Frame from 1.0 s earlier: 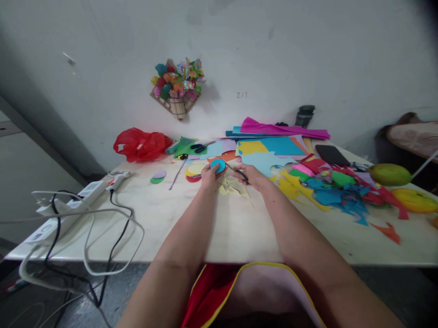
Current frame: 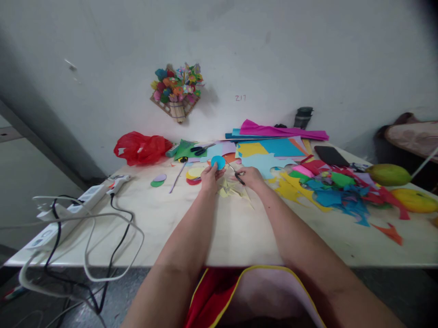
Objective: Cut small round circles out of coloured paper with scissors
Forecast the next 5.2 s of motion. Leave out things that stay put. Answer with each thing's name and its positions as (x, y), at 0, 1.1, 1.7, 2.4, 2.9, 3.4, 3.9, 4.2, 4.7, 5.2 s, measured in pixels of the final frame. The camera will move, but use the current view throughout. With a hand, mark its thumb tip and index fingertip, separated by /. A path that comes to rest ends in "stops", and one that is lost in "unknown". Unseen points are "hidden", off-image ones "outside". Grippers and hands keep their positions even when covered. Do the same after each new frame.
black-handled scissors: (237, 174) (233, 183) stops
bright blue paper circle: (218, 163) (227, 166) stops
left hand: (219, 160)/(218, 165) (225, 163)/(221, 169) (228, 163)/(225, 168) (227, 163)/(225, 168) (227, 165)/(226, 169) (227, 164)/(225, 168) (228, 164)/(226, 169) (228, 164)/(226, 170) (231, 167)/(228, 171) (231, 168)/(228, 171)

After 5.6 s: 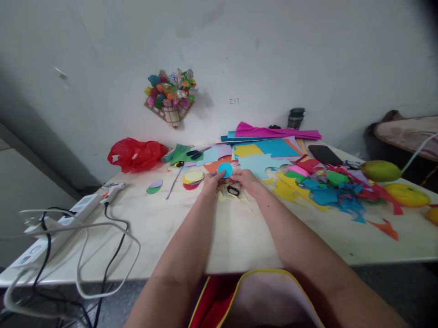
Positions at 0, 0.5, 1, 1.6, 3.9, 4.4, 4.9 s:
bright blue paper circle: (225, 170) (225, 172) (227, 175) (226, 177) (235, 169) hidden hidden
pale yellow paper circle: hidden hidden hidden (226, 183) (195, 175) stops
left hand: (228, 170)/(226, 174) (226, 168)/(225, 174) (227, 169)/(226, 175) (226, 164)/(225, 175) (191, 173)/(188, 169) (231, 172)/(227, 171) (233, 175)/(229, 173)
right hand: (227, 178)/(229, 179) (225, 178)/(228, 180) (224, 174)/(231, 179) (220, 174)/(233, 181) (237, 169)/(239, 172) unknown

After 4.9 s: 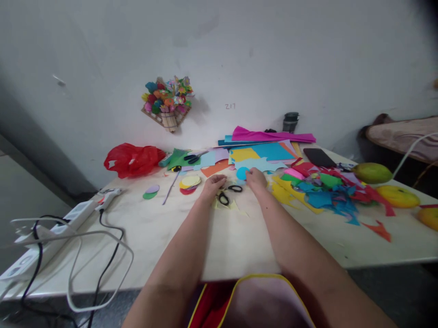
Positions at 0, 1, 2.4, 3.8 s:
bright blue paper circle: hidden (243, 173) (239, 168) (230, 175)
pale blue paper sheet: (254, 165) (251, 167) (230, 177) (229, 172)

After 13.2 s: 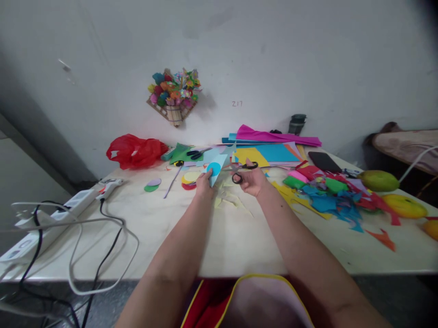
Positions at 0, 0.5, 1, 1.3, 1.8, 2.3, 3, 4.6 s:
black-handled scissors: (239, 170) (237, 175) (232, 179) (229, 180) stops
right hand: (243, 159)/(230, 168) (231, 164)/(232, 175) (220, 175)/(227, 181) (220, 174)/(225, 181) (218, 174)/(222, 182) (217, 175)/(222, 183) stops

